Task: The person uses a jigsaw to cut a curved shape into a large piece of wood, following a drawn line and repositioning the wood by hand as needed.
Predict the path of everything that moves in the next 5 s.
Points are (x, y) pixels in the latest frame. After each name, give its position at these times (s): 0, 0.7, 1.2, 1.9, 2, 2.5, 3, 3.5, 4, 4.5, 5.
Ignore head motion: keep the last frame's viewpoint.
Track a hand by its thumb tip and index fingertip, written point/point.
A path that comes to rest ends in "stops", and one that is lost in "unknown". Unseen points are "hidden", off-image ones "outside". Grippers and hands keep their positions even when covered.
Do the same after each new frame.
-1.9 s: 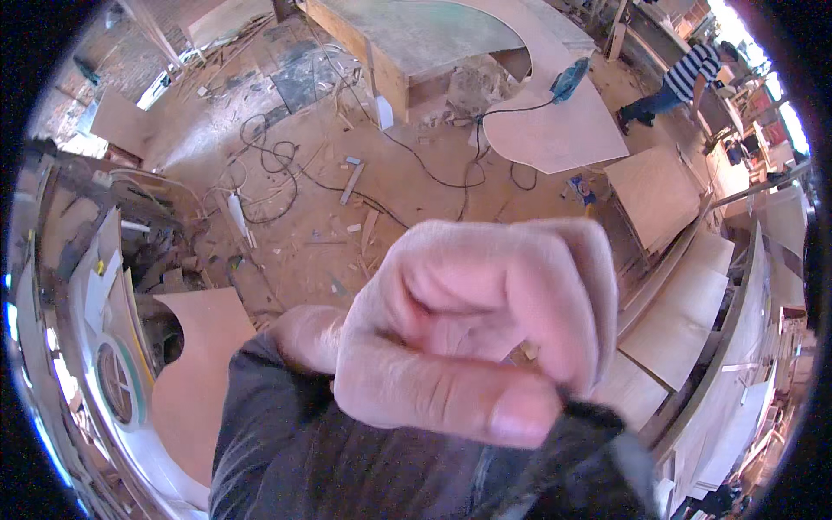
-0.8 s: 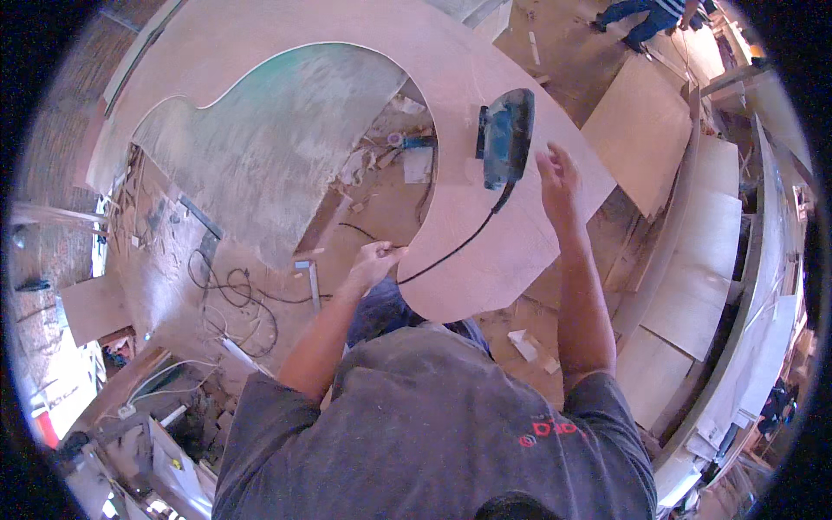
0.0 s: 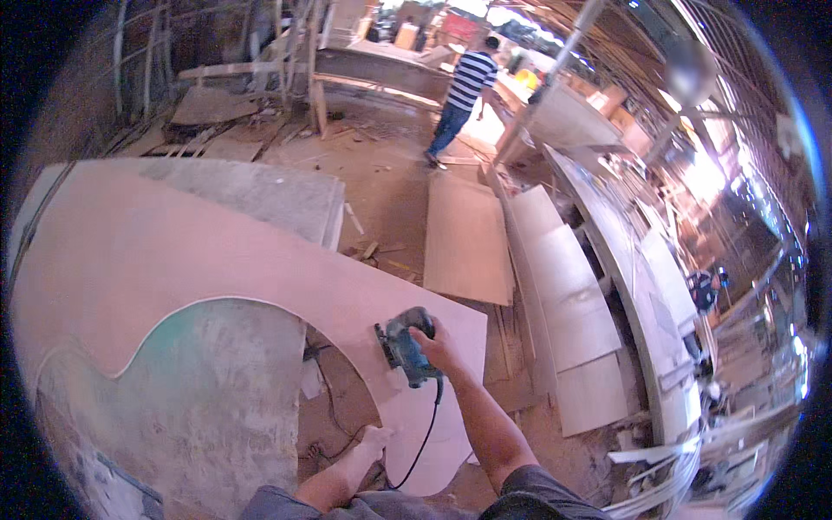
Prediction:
left hand: (391, 426)/(389, 424) (387, 422)/(385, 422) (378, 419)/(381, 420) (400, 407)/(399, 409) (396, 401)/(392, 403) (398, 397)/(391, 401) (517, 442)/(521, 431) (494, 471)/(515, 448) (358, 449)/(348, 454) (374, 404)/(367, 404) (397, 400)/(398, 398)
right hand: (407, 331)/(416, 319) (457, 485)/(468, 481) (430, 483)/(437, 478) (433, 493)/(436, 487) (429, 492)/(433, 487) (417, 506)/(416, 507) (590, 469)/(598, 417) (695, 400)/(708, 397) (505, 414)/(471, 416) (432, 335)/(438, 323) (409, 324)/(415, 318)

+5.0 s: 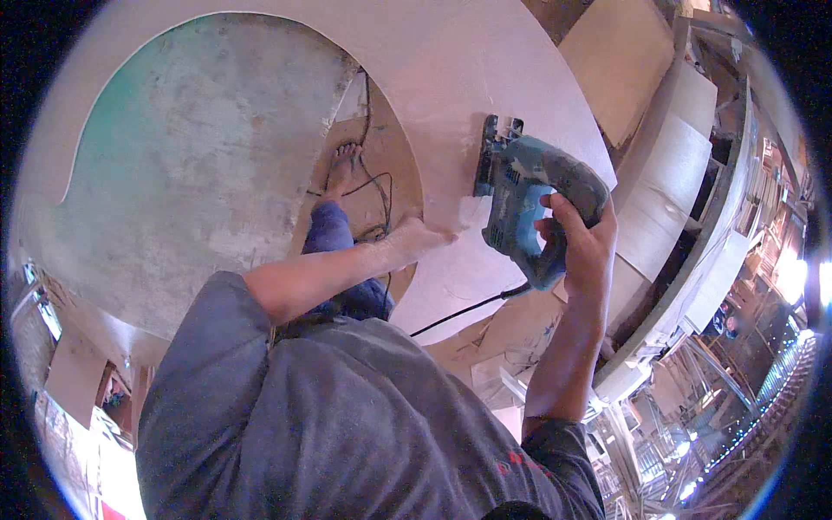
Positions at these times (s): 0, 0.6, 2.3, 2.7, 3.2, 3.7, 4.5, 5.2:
blue electric jigsaw: (533, 201) (534, 198) (537, 190) (538, 188) (540, 185) (539, 179) (543, 170) (543, 165)
left hand: (455, 240)/(457, 228) (456, 238)/(457, 234) (456, 240)/(452, 234) (452, 247)/(444, 242) (455, 244)/(450, 237) (455, 240)/(454, 235) (460, 238)/(453, 234) (451, 241)/(441, 234)
right hand: (558, 193)/(567, 178) (554, 193)/(571, 167) (557, 188)/(573, 164) (558, 185)/(573, 160) (559, 181)/(573, 157) (562, 171)/(572, 157) (562, 165)/(577, 141) (565, 155)/(575, 141)

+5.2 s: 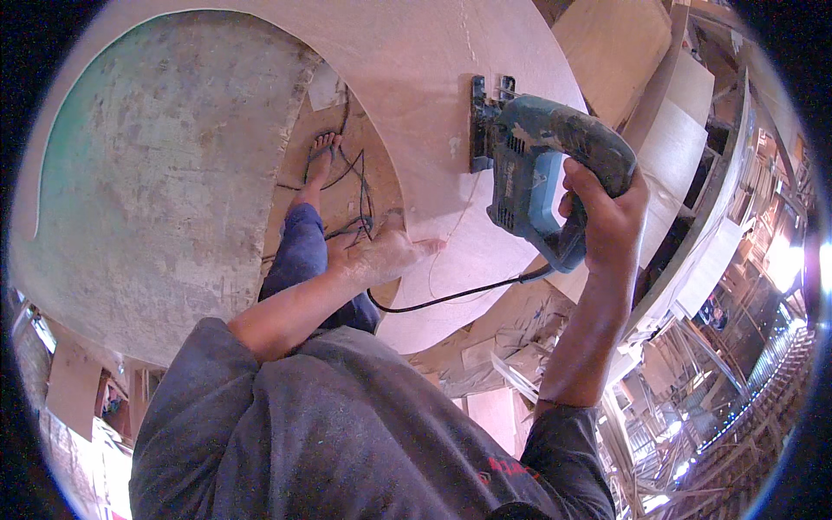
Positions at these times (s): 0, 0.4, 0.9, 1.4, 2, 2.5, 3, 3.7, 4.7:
blue electric jigsaw: (543, 166) (546, 164) (547, 159) (549, 155) (550, 150) (549, 143) (549, 140) (549, 134) (552, 127)
right hand: (571, 159)/(581, 142) (574, 158)/(585, 145) (579, 149)/(584, 148) (576, 143)/(586, 140) (580, 141)/(587, 137) (579, 132)/(589, 129) (581, 130)/(589, 129) (580, 123)/(588, 123) (581, 115)/(591, 113)

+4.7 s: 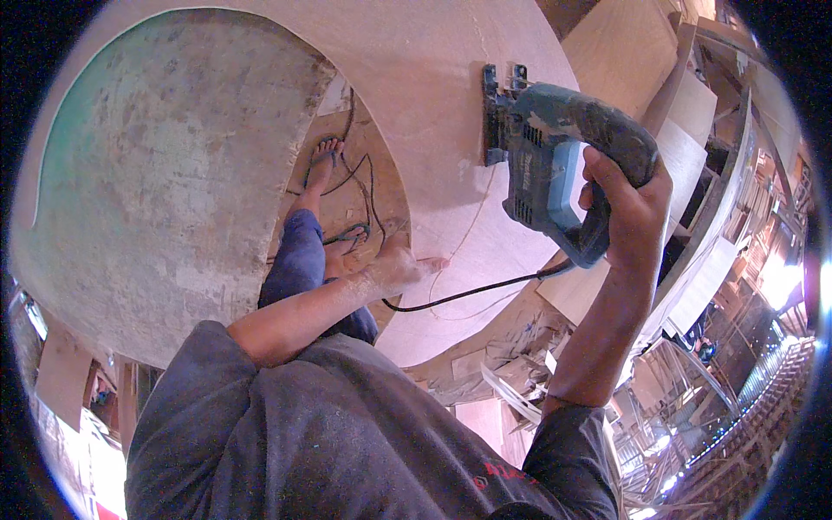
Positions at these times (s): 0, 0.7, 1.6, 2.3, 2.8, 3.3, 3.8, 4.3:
blue electric jigsaw: (562, 156) (562, 151) (565, 148) (565, 141) stops
left hand: (446, 262)/(441, 244) (445, 267)/(441, 249) (445, 265)/(437, 246) (445, 262)/(439, 244) (444, 264)/(438, 243) (443, 269)/(432, 236) stops
right hand: (591, 147)/(600, 144) (593, 142)/(600, 140) (596, 138)/(602, 134) (595, 132)/(601, 129) (592, 129)/(602, 113) (595, 127)/(602, 121) (594, 127)/(601, 115) (596, 127)/(604, 107)

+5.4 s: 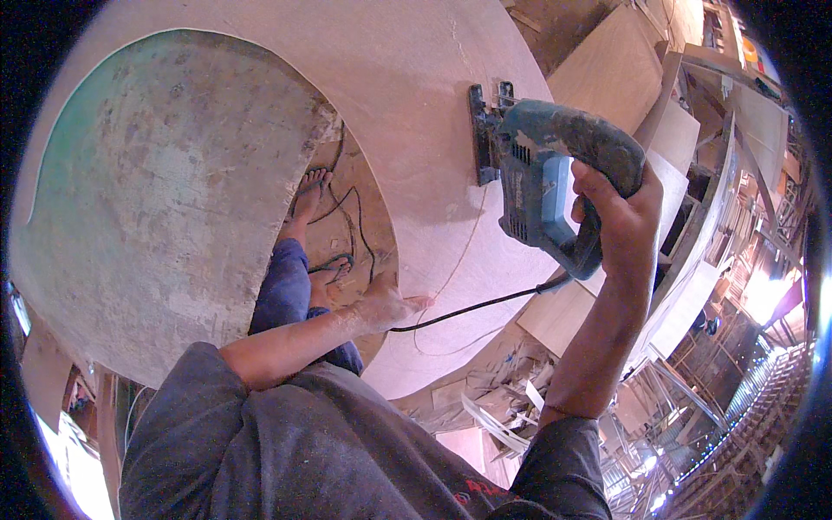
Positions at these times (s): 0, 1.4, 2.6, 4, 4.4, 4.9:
blue electric jigsaw: (551, 172) (553, 163) (553, 154) (557, 145) (561, 144) (550, 133)
left hand: (432, 297)/(427, 284) (423, 305)/(416, 273) (430, 307)/(407, 262) (430, 307)/(416, 299) (432, 310)/(412, 300) (424, 303)/(420, 297)
right hand: (576, 164)/(587, 154) (578, 154)/(588, 149) (583, 143)/(587, 143) (588, 134)/(594, 131) (592, 129)/(600, 132) (577, 125)/(581, 106)

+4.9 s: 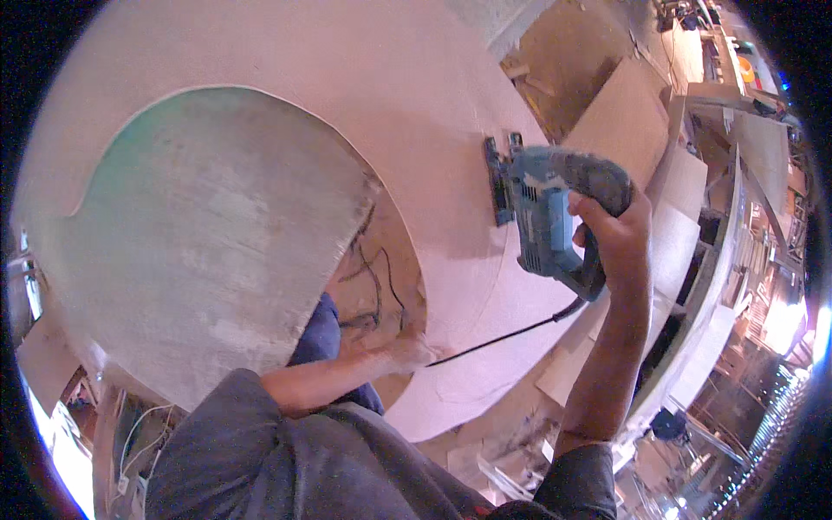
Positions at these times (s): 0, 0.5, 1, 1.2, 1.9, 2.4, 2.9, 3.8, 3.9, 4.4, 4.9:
blue electric jigsaw: (555, 208) (552, 211) (566, 226) stops
black power cord: (501, 338) (501, 338) (501, 338) (501, 338) (380, 374) (430, 263) (427, 287) (472, 453) (478, 469) (551, 443) (569, 384)
left hand: (449, 357)/(445, 353) (436, 328)/(433, 326) (459, 323)/(435, 288) (441, 351)/(416, 316) (339, 385)/(327, 359) (382, 315)/(376, 293) (362, 345)/(358, 336) (396, 456)/(390, 461) (402, 470)/(394, 471) (514, 437)/(501, 434) (560, 411)/(555, 393)
right hand: (576, 200)/(580, 183) (577, 196)/(607, 166) (525, 385)/(549, 381) (481, 414)/(495, 411) (412, 420)/(416, 415) (449, 431)/(448, 426) (465, 441)/(467, 439) (485, 419)/(484, 415) (480, 414)/(482, 409) (563, 376)/(563, 371) (537, 375)/(535, 375)

